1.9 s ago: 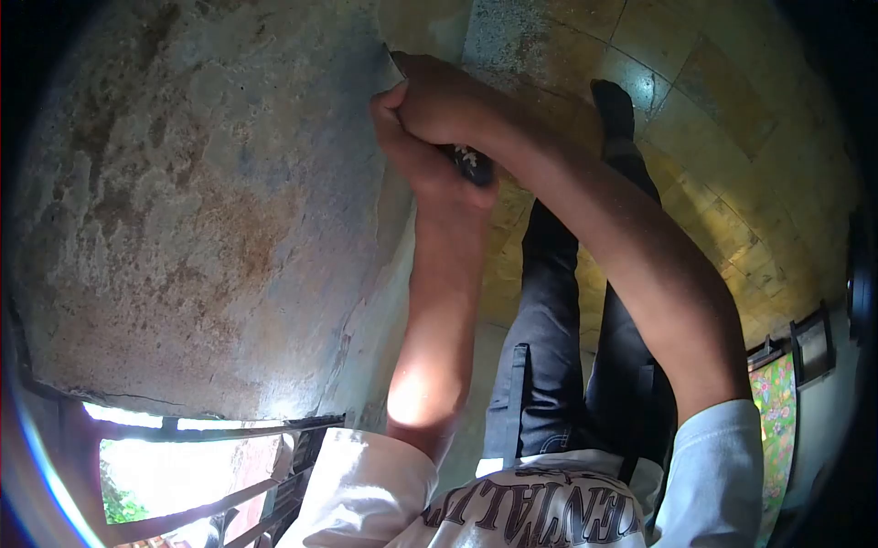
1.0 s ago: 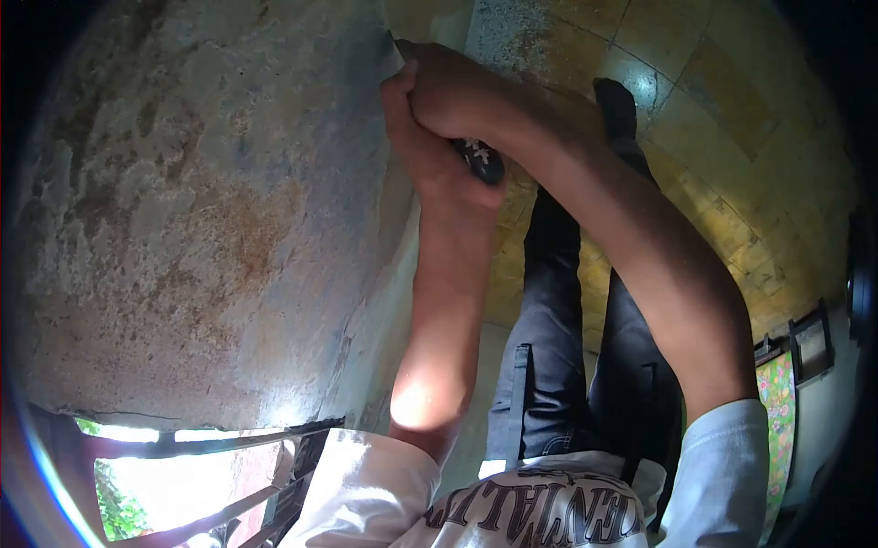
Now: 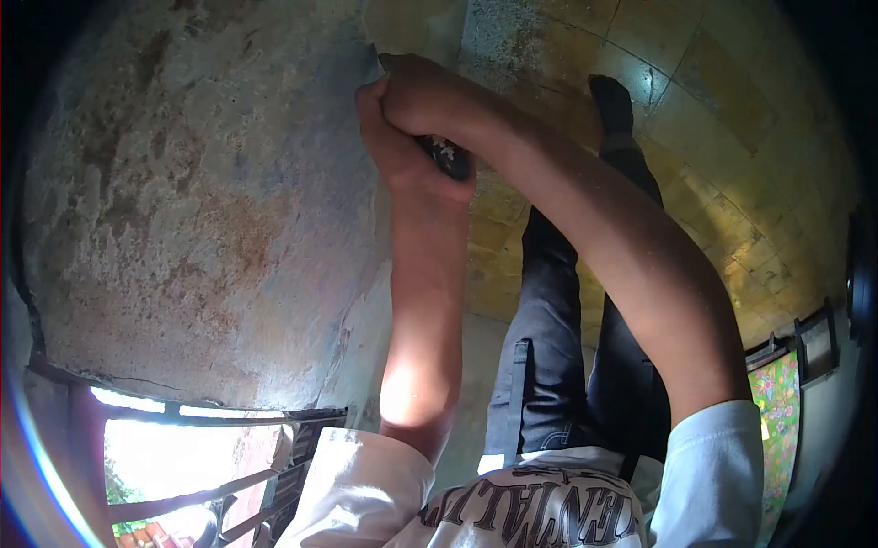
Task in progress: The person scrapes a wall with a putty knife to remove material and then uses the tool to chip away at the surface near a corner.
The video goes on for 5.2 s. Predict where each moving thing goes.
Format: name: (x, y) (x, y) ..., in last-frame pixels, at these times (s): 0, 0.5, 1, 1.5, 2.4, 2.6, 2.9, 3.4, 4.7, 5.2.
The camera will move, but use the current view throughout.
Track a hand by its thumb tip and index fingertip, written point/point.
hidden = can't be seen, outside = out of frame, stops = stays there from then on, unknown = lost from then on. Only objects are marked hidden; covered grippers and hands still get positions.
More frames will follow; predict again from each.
putty knife with black handle: (440, 149) (435, 124) (455, 114) (456, 136) (469, 107) (461, 130) (454, 143) (454, 147) (459, 147) (472, 161)
left hand: (371, 82)/(413, 69) (381, 68)/(418, 57) (403, 51)/(434, 46) (394, 52)/(425, 39) (405, 48)/(439, 37) (395, 53)/(429, 47) (381, 61)/(422, 58) (377, 93)/(418, 81) (395, 82)/(438, 68) (397, 87)/(450, 71)
right hand: (381, 101)/(380, 100) (387, 90)/(387, 88) (401, 74)/(399, 69) (399, 76)/(393, 64) (401, 73)/(408, 74) (391, 77)/(398, 76) (388, 88)/(385, 84) (389, 104)/(390, 91) (408, 87)/(405, 28) (409, 93)/(403, 31)

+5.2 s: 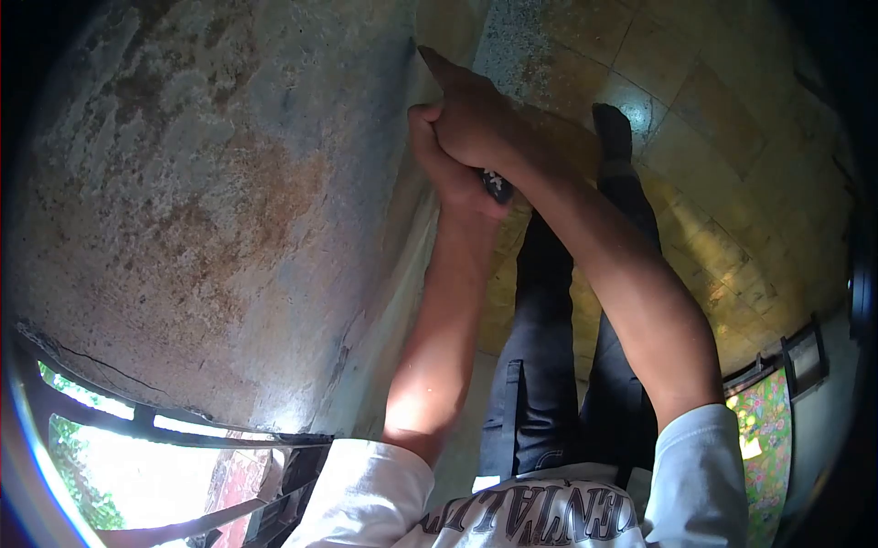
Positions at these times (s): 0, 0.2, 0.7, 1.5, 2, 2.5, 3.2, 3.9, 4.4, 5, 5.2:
putty knife with black handle: (492, 179) (494, 165) (488, 137) (503, 158) (489, 143) (490, 156) (505, 146) (489, 146) (477, 177) (475, 174) (475, 158)
left hand: (427, 100)/(480, 90) (426, 96)/(475, 85) (422, 73)/(467, 69) (431, 78)/(480, 67) (419, 82)/(466, 71) (420, 82)/(464, 74) (427, 80)/(476, 72) (436, 83)/(472, 82) (426, 112)/(462, 109) (416, 102)/(453, 97) (416, 95)/(455, 91)
right hand: (434, 108)/(432, 47) (435, 104)/(434, 47) (427, 86)/(428, 44) (440, 89)/(435, 50) (423, 88)/(426, 64) (422, 92)/(429, 66) (427, 92)/(434, 77) (428, 96)/(421, 81) (425, 117)/(416, 69) (420, 106)/(417, 64) (419, 98)/(418, 58)

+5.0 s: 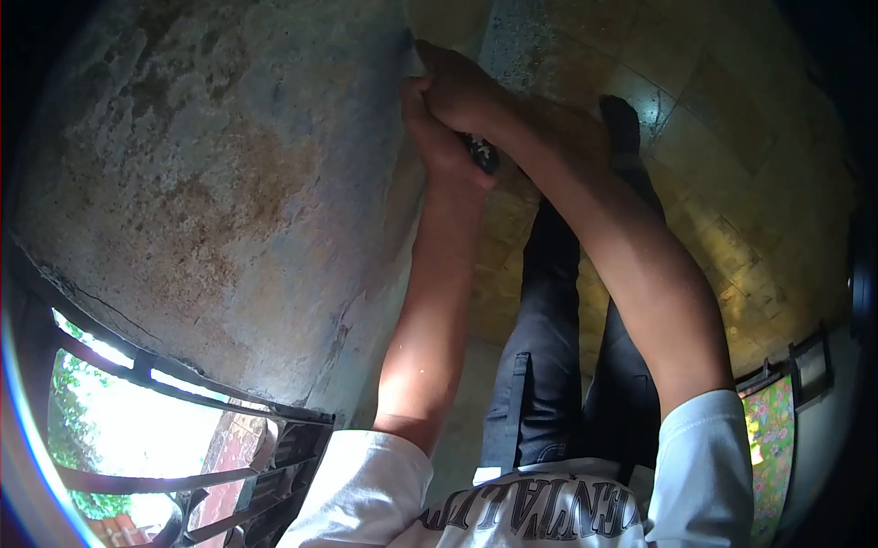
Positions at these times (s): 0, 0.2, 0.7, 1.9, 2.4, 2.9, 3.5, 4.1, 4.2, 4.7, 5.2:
putty knife with black handle: (477, 148) (477, 133) (473, 131) (469, 121) (463, 160) (458, 150) (471, 151) (473, 167) (467, 165) (468, 149) (478, 133)
left hand: (417, 75)/(454, 70) (418, 69)/(457, 65) (415, 62)/(459, 58) (407, 54)/(451, 48) (414, 90)/(447, 90) (407, 75)/(445, 73) (411, 80)/(449, 77) (425, 96)/(458, 96) (420, 93)/(453, 93) (420, 71)/(455, 73) (429, 62)/(463, 65)
right hand: (424, 82)/(421, 43) (423, 75)/(423, 39) (418, 77)/(422, 53) (414, 69)/(414, 59) (422, 96)/(417, 53) (413, 84)/(414, 44) (412, 93)/(414, 74) (428, 101)/(420, 64) (423, 96)/(413, 63) (414, 90)/(420, 72) (420, 83)/(425, 76)

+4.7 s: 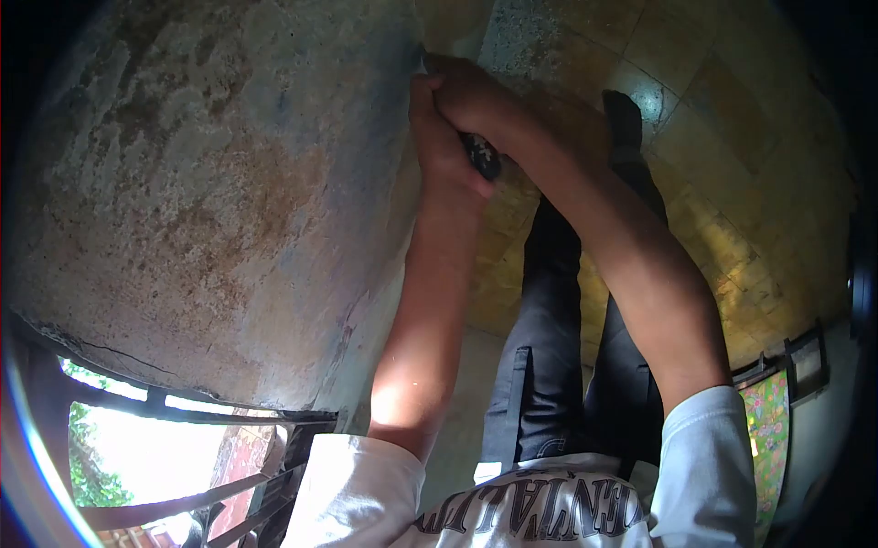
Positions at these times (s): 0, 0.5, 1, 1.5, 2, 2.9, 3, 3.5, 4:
putty knife with black handle: (477, 151) (488, 135) (487, 133) (486, 146) (491, 126) (492, 123) (494, 117) (493, 150) (491, 133)
left hand: (431, 70)/(467, 73) (440, 62)/(476, 65) (434, 64)/(471, 64) (429, 67)/(469, 63) (437, 58)/(476, 55) (435, 54)/(478, 52) (436, 51)/(480, 48) (435, 77)/(473, 74) (436, 73)/(473, 67)
right hand: (422, 88)/(427, 69) (428, 81)/(431, 73) (426, 84)/(431, 79) (425, 84)/(430, 77) (429, 77)/(438, 73) (426, 76)/(434, 71) (432, 73)/(439, 67) (435, 94)/(440, 81) (439, 88)/(440, 81)

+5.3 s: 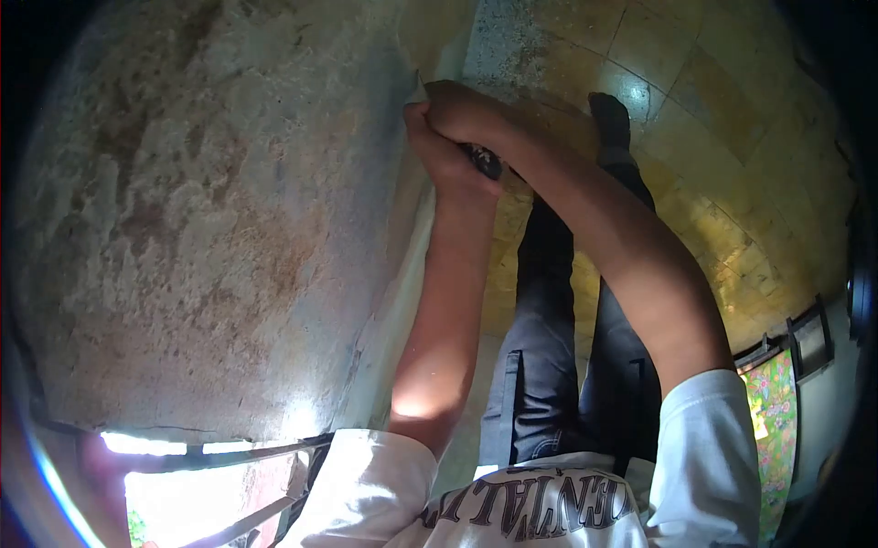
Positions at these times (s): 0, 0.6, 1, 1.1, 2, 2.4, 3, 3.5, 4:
putty knife with black handle: (479, 156) (470, 184) (468, 172) (468, 161) (491, 180) (491, 166) (495, 151) (481, 153) (469, 196)
left hand: (416, 104)/(452, 95) (407, 130)/(441, 122) (413, 119)/(445, 113) (413, 110)/(444, 104) (423, 119)/(465, 105) (418, 116)/(459, 100) (419, 99)/(458, 86) (421, 97)/(457, 88) (402, 133)/(439, 126)
right hand: (422, 123)/(429, 110) (411, 142)/(422, 130) (413, 131)/(421, 114) (414, 126)/(421, 111) (434, 117)/(431, 72) (430, 111)/(422, 71) (429, 103)/(428, 80) (424, 106)/(425, 90) (409, 137)/(414, 123)

